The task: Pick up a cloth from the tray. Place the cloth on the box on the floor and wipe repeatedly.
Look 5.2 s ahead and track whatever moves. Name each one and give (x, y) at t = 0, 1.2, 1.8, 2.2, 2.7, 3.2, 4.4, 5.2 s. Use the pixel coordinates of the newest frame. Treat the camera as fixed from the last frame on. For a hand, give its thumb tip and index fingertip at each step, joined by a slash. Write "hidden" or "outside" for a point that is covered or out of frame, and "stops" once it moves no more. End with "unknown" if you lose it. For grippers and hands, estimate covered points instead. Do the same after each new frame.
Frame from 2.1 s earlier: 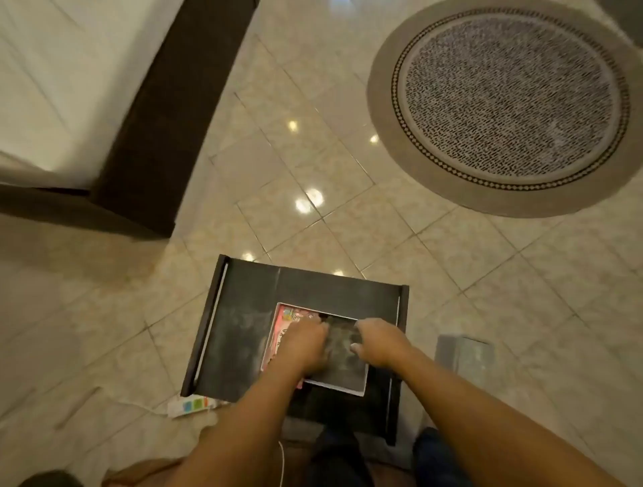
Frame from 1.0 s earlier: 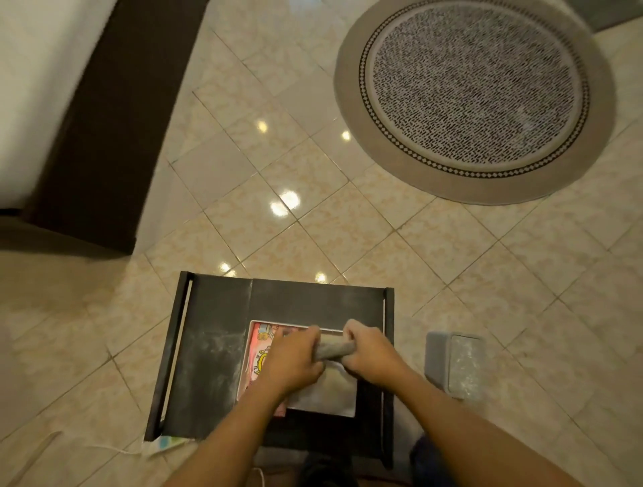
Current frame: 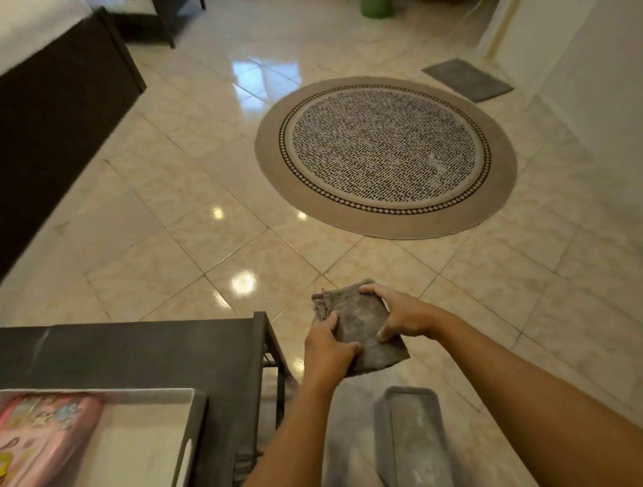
folded grey cloth: (360, 327) outside outside (396, 470) (388, 451) (376, 449) stops
grey lidded plastic box: (413, 440) (413, 440) (415, 447) (389, 442) (381, 441) (379, 435) stops
left hand: (362, 344)/(333, 307) outside outside/(359, 486) (402, 480)/(376, 418) (395, 466)/(385, 415) (400, 447)/(393, 406) (401, 439)/(395, 400) (398, 438)/(391, 400)
right hand: (376, 339)/(360, 287) outside (448, 469)/(448, 426) (426, 449)/(416, 402) (409, 445)/(403, 393) (404, 441)/(397, 394) (407, 442)/(393, 393) (405, 442)/(389, 395)

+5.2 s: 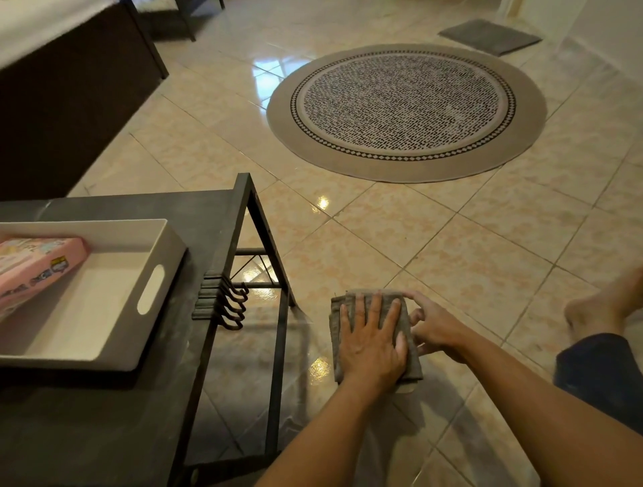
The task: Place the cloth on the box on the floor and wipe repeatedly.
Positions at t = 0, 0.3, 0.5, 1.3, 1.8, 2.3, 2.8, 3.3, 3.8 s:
folded grey cloth: (375, 337) (373, 342) (369, 332) (372, 342) (364, 344) (377, 370) (370, 343) (363, 331) (373, 342)
left hand: (403, 330)/(394, 293) (399, 332)/(388, 296) (394, 321)/(384, 285) (399, 330)/(390, 294) (391, 331)/(378, 295) (411, 363)/(395, 320) (401, 333)/(393, 297) (390, 320)/(381, 285) (409, 334)/(396, 294)

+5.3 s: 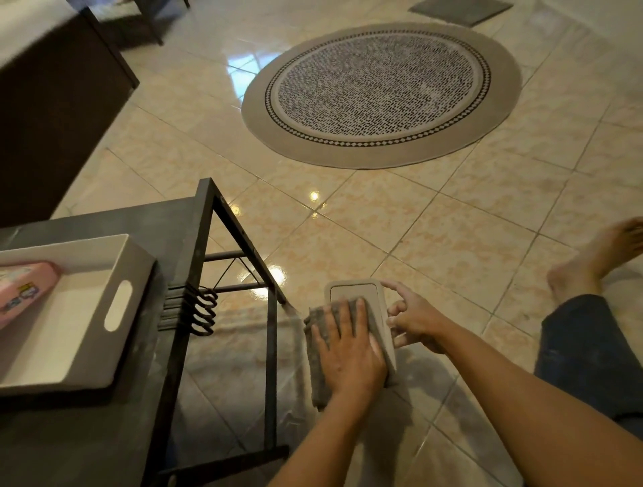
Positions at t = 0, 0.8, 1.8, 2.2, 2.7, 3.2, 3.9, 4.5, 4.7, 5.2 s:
folded grey cloth: (345, 349) (345, 345) (356, 343) (360, 340) (358, 335) (369, 319) (370, 325) (377, 320) (385, 323) (375, 308)
grey lidded plastic box: (362, 334) (370, 341) (364, 341) (355, 340) (366, 336) (379, 325) stops
left hand: (379, 338)/(356, 296) (377, 335)/(371, 298) (386, 329)/(369, 294) (390, 325)/(375, 290) (389, 322)/(372, 286) (401, 305)/(385, 272) (403, 311)/(384, 277) (408, 306)/(389, 272) (420, 307)/(394, 273) (405, 286)/(381, 259)
right hand: (392, 325)/(377, 283) (387, 283)/(377, 273) (405, 320)/(389, 296) (401, 319)/(385, 292) (411, 317)/(396, 290) (423, 311)/(410, 284) (428, 313)/(415, 284) stops

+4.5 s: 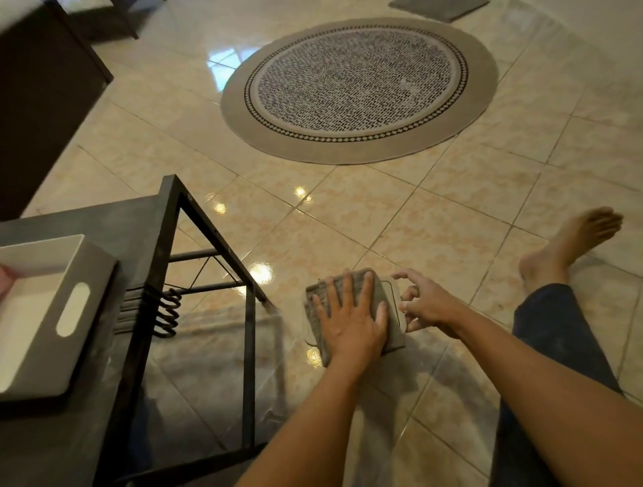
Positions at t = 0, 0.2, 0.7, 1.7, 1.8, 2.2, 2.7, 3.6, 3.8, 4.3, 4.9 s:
folded grey cloth: (353, 316) (360, 319) (351, 304) (340, 325) (339, 325) (356, 319) (364, 321) (354, 354) (367, 346) (347, 315) (368, 349)
grey lidded plastic box: (356, 319) (357, 318) (357, 316) (369, 318) (369, 318) (374, 320) (370, 323) stops
left hand: (383, 301)/(364, 268) (394, 302)/(368, 269) (380, 282)/(356, 255) (369, 320)/(367, 285) (368, 320)/(365, 285) (378, 304)/(364, 273) (390, 315)/(382, 279) (385, 344)/(368, 306) (393, 333)/(383, 295) (361, 298)/(344, 268) (402, 333)/(386, 291)
right hand: (404, 308)/(389, 279) (403, 307)/(390, 278) (402, 310)/(390, 280) (378, 281)/(364, 278) (382, 289)/(363, 281) (407, 322)/(396, 291) (401, 310)/(378, 271) (400, 313)/(385, 277) (401, 313)/(384, 277) (399, 314)/(383, 278) (404, 319)/(383, 281)

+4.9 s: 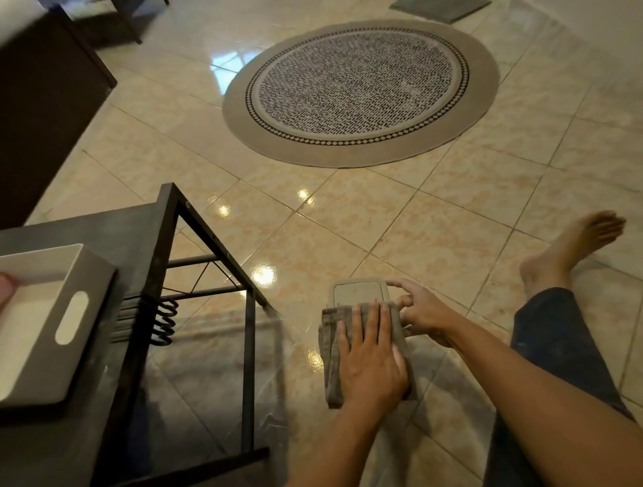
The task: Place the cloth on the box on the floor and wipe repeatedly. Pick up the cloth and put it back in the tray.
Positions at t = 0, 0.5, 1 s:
folded grey cloth: (365, 354) (325, 374) (54, 329)
left hand: (399, 339)/(383, 297) (309, 362)/(305, 354) outside
right hand: (401, 324)/(381, 286) (393, 313)/(397, 274) (76, 236)/(97, 169)

